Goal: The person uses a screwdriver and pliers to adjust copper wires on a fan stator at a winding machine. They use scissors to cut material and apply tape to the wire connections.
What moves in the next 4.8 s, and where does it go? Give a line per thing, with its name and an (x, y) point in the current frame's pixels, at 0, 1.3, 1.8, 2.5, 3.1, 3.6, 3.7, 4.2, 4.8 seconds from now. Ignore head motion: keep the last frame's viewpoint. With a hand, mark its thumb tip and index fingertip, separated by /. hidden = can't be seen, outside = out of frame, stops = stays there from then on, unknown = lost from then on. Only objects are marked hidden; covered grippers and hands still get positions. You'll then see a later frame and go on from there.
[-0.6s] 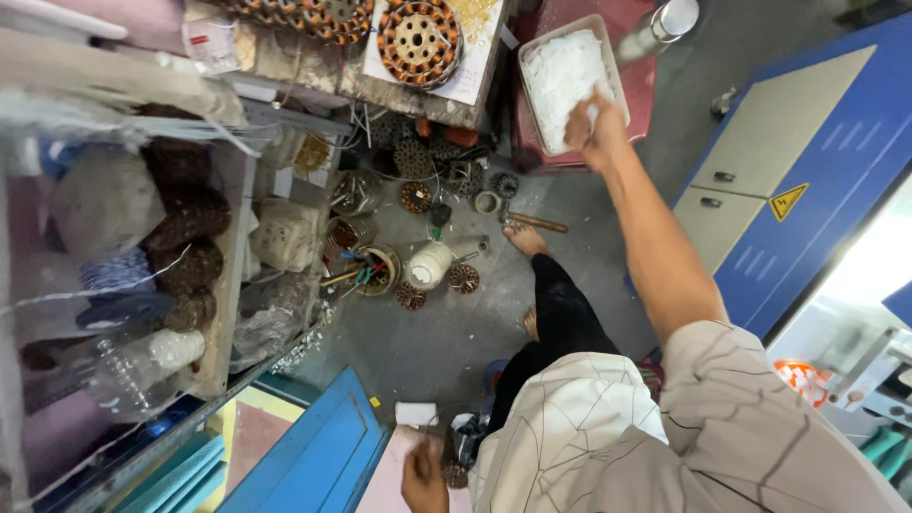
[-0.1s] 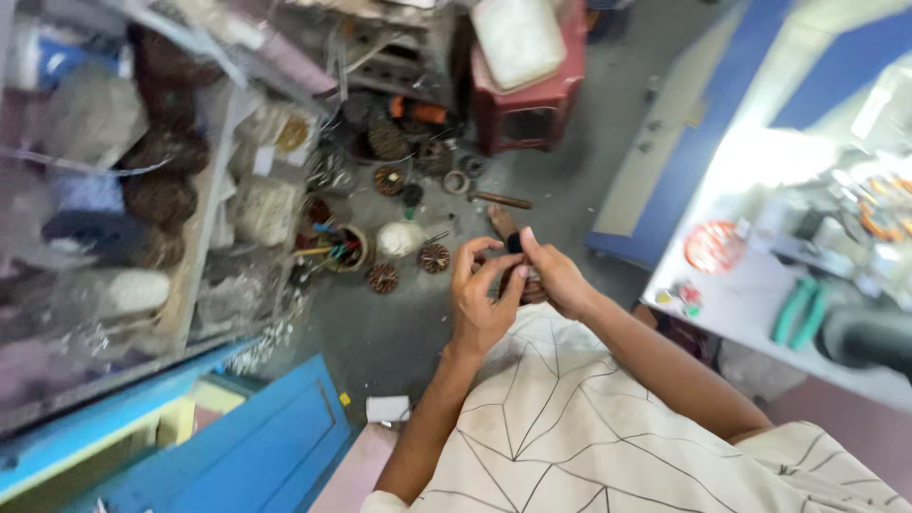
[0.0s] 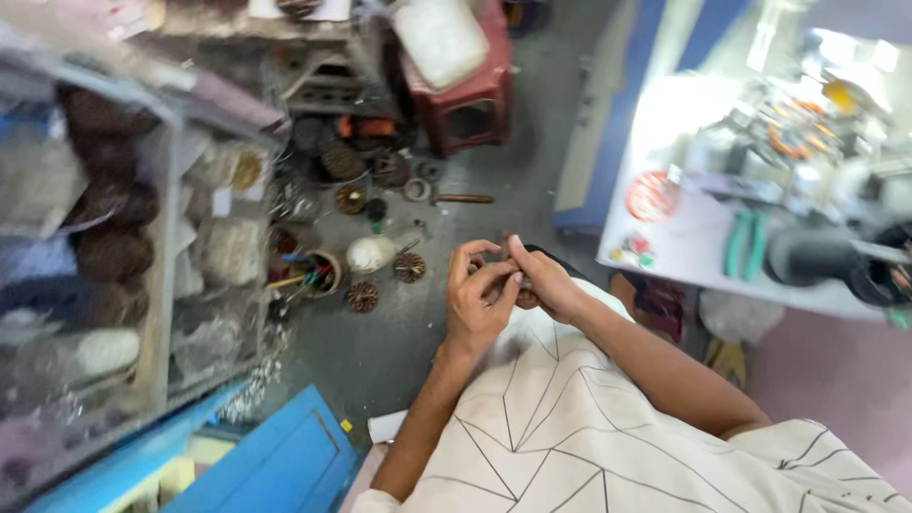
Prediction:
left hand: (516, 275)/(514, 261) outside outside outside outside outside outside outside outside
right hand: (516, 236)/(509, 280) outside outside outside outside outside outside outside outside

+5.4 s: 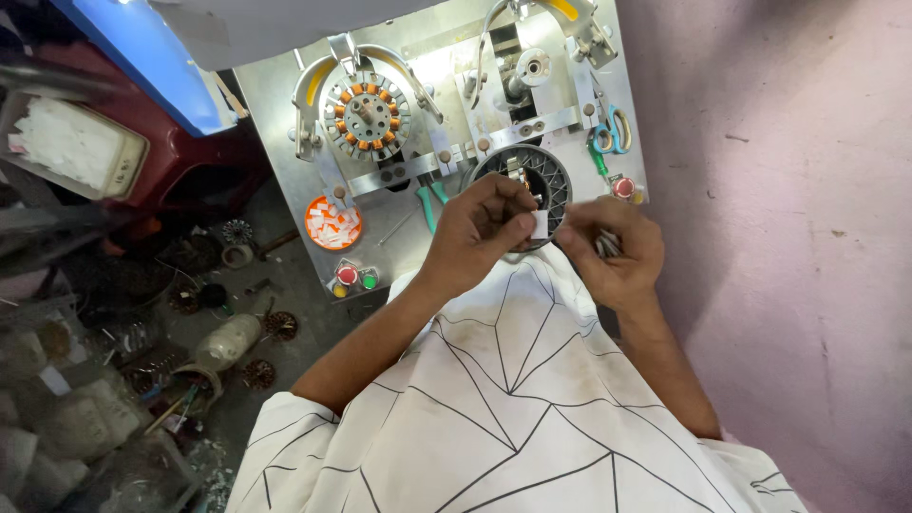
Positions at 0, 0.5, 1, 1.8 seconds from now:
bunch of white insulation paper pieces: (607, 245) (600, 244) (583, 234) (568, 210)
left hand: (535, 223)/(530, 205) (544, 232)/(540, 215) (525, 225)/(523, 214) (546, 246)/(531, 150)
right hand: (562, 225)/(566, 207) (553, 224)/(563, 214) (537, 220)/(539, 196) (542, 197)/(543, 183)

